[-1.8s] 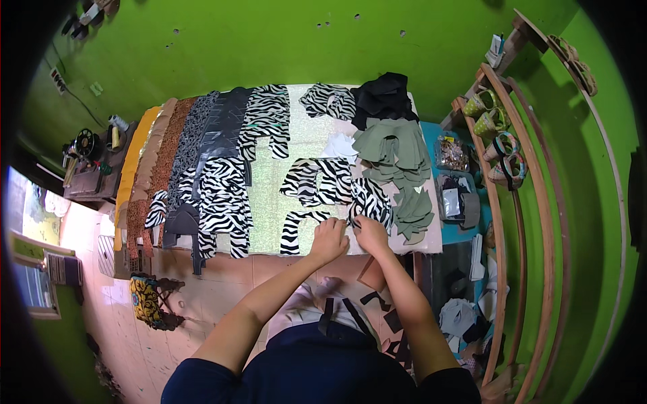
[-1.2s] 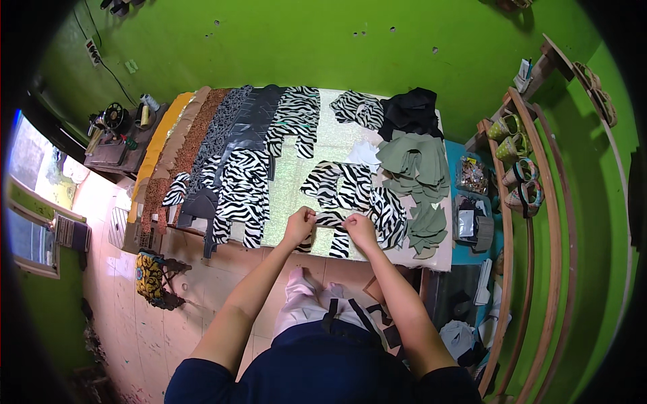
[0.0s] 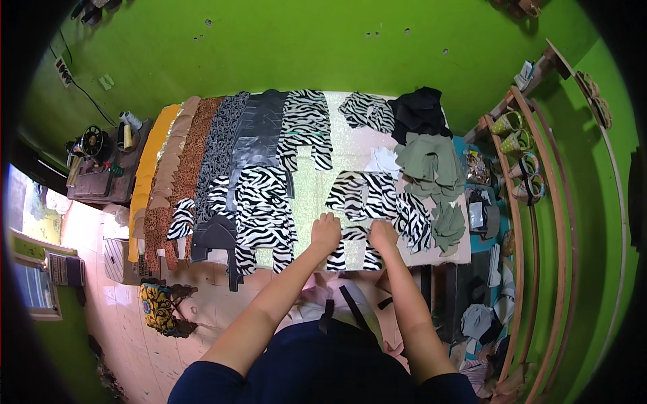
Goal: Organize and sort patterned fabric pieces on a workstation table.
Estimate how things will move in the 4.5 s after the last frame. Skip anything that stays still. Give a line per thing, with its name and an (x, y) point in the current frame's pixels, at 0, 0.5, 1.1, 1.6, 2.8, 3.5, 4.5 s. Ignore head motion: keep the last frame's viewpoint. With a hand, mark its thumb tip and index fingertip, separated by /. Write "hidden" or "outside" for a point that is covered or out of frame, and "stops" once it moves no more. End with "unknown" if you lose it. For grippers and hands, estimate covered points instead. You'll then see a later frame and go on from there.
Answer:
zebra-print U-shaped fabric piece: hidden (328, 201) (302, 151) hidden hidden hidden hidden
zebra-print U-shaped fabric piece: (354, 233) (328, 200) (302, 151) stops
zebra-print U-shaped fabric piece: hidden hidden (357, 185) (356, 182) (350, 224) (352, 229) hidden
zebra-print U-shaped fabric piece: hidden hidden hidden hidden (411, 216) (409, 203) (351, 228)
left hand: (341, 236)/(336, 226) (314, 200)/(311, 187) (287, 159)/(287, 144) (340, 200)/(337, 187) (347, 250)/(329, 238) (392, 229)/(385, 214) (341, 232)/(332, 232)
right hand: (372, 233)/(375, 228) (343, 205)/(346, 196) (316, 158)/(323, 149) (362, 193)/(375, 181) (371, 236)/(374, 219) (413, 200)/(417, 194) (365, 234)/(366, 226)

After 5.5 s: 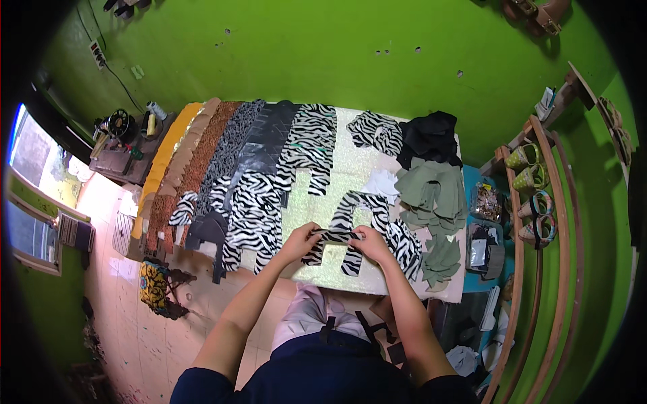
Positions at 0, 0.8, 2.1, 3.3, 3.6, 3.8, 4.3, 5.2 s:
zebra-print U-shaped fabric piece: (337, 238) (307, 172) hidden hidden hidden hidden hidden hidden
zebra-print U-shaped fabric piece: (337, 236) (306, 170) stops
zebra-print U-shaped fabric piece: (364, 199) (364, 199) (363, 205) (349, 259) (346, 268) (346, 268) hidden hidden
zebra-print U-shaped fabric piece: hidden hidden hidden (407, 252) (407, 260) (383, 258) (343, 253) (343, 254)
left hand: (321, 236)/(319, 230) (290, 174)/(288, 158) (350, 222)/(343, 197) (376, 268)/(373, 253) (391, 264)/(388, 244) (372, 254)/(368, 248) (330, 252)/(322, 254) (326, 256)/(327, 245)
right hand: (349, 242)/(352, 233) (324, 182)/(329, 172) (373, 217)/(374, 206) (411, 262)/(422, 256) (418, 256)/(420, 251) (390, 254)/(390, 246) (357, 253)/(361, 255) (355, 258)/(362, 248)

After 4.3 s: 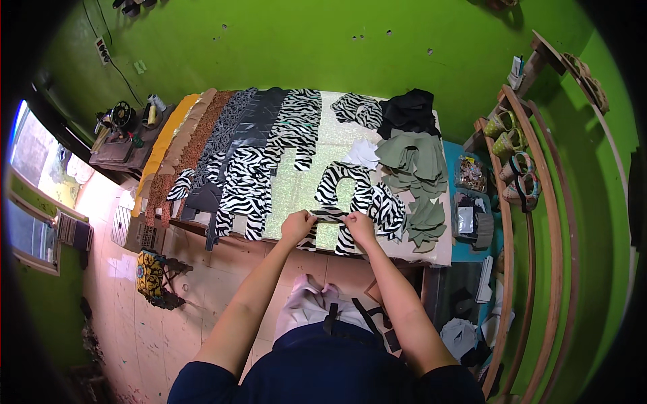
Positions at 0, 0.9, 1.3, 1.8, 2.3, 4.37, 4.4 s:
zebra-print U-shaped fabric piece: hidden hidden (328, 222) (285, 150) (292, 141) hidden hidden
zebra-print U-shaped fabric piece: (329, 215) (329, 217) (329, 224) (287, 154) stops
zebra-print U-shaped fabric piece: (346, 171) (346, 171) (346, 171) (346, 171) (346, 171) (334, 222) (334, 222)
left hand: (317, 217)/(309, 221) (314, 223)/(314, 211) (314, 225)/(314, 219) (275, 163)/(271, 158) (282, 156)/(283, 147) (362, 233)/(365, 217) (362, 233)/(365, 217)
right hand: (343, 218)/(348, 221) (342, 224)/(348, 214) (344, 225)/(347, 223) (303, 164)/(311, 156) (309, 161)/(315, 157) (383, 214)/(390, 216) (383, 214)/(389, 217)

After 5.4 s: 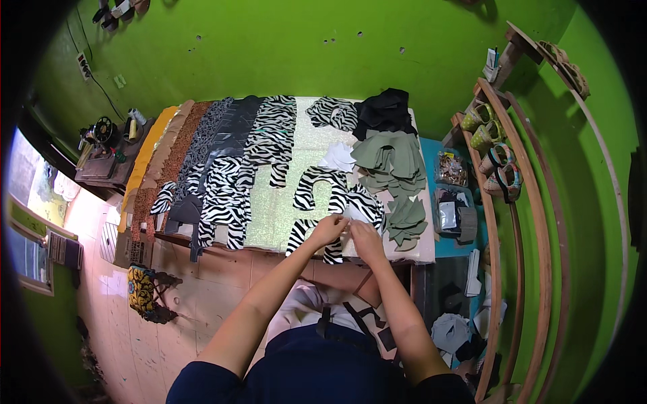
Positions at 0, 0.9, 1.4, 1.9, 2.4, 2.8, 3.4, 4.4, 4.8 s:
zebra-print U-shaped fabric piece: (311, 226) (311, 226) hidden hidden hidden (316, 227) (280, 205) (269, 166) hidden
zebra-print U-shaped fabric piece: (356, 213) (328, 220) (313, 225) (315, 226) (316, 225) (316, 226) (279, 203) (266, 162) (266, 162)
left hand: (348, 222)/(342, 216) (312, 222)/(309, 226) (302, 229)/(295, 229) (301, 230)/(293, 229) (302, 231)/(297, 223) (303, 233)/(299, 223) (267, 210)/(263, 203) (263, 178)/(264, 172) (304, 195)/(303, 185)
right hand: (356, 232)/(354, 224) (338, 226)/(340, 217) (327, 230)/(330, 221) (311, 246)/(307, 228) (335, 242)/(335, 227) (331, 239)/(331, 224) (296, 212)/(298, 200) (298, 181)/(299, 172) (326, 193)/(335, 178)

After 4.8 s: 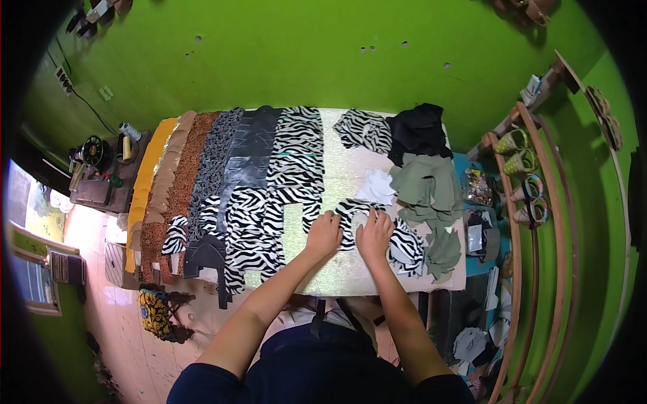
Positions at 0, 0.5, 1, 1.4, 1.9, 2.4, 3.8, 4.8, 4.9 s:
zebra-print U-shaped fabric piece: (359, 207) (364, 207) (347, 230) (349, 253) (351, 257) hidden (353, 261) (295, 207) (300, 207)
zebra-print U-shaped fabric piece: hidden hidden hidden (402, 240) (391, 234) (345, 258) (353, 259) (295, 206) (300, 206)
left hand: (340, 229)/(338, 218) (349, 229)/(334, 204) (339, 250)/(316, 229) (343, 272)/(326, 249) (358, 262)/(349, 246) (334, 263)/(330, 256) (333, 264)/(335, 257) (278, 214)/(276, 199) (289, 212)/(289, 197)
right hand: (363, 226)/(373, 210) (376, 221)/(389, 204) (361, 240)/(369, 223) (369, 257)/(378, 245) (391, 243)/(399, 229) (351, 266)/(351, 252) (362, 264)/(364, 255) (313, 213)/(316, 201) (322, 212)/(325, 200)

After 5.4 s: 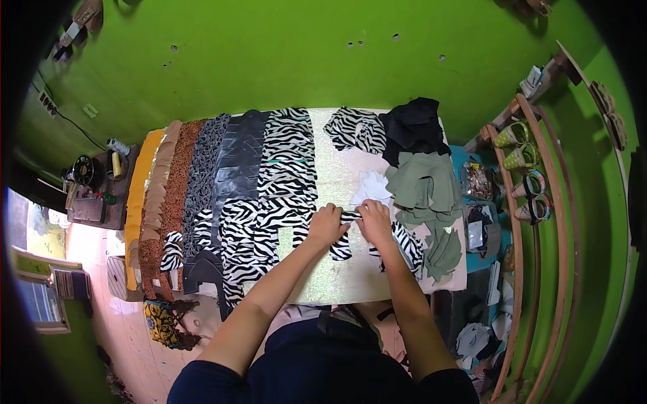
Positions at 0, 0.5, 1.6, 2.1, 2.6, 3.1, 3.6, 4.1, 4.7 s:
zebra-print U-shaped fabric piece: (350, 215) (350, 225) (343, 266) hidden hidden hidden (337, 269) (282, 231) (284, 218)
zebra-print U-shaped fabric piece: hidden hidden (370, 261) (347, 264) (346, 261) (345, 264) (336, 266) (283, 228) (285, 217)
left hand: (347, 226)/(339, 213) (346, 241)/(339, 221) (366, 271)/(357, 258) (336, 266)/(329, 267) (336, 267)/(326, 266) (334, 269)/(327, 255) (320, 272)/(316, 260) (267, 234)/(261, 219) (285, 231)/(284, 217)
right hand: (358, 222)/(358, 209) (356, 234)/(354, 224) (384, 259)/(382, 254) (361, 263)/(364, 257) (359, 265)/(366, 255) (360, 267)/(366, 259) (351, 271)/(354, 265) (303, 231)/(305, 224) (330, 227)/(326, 217)

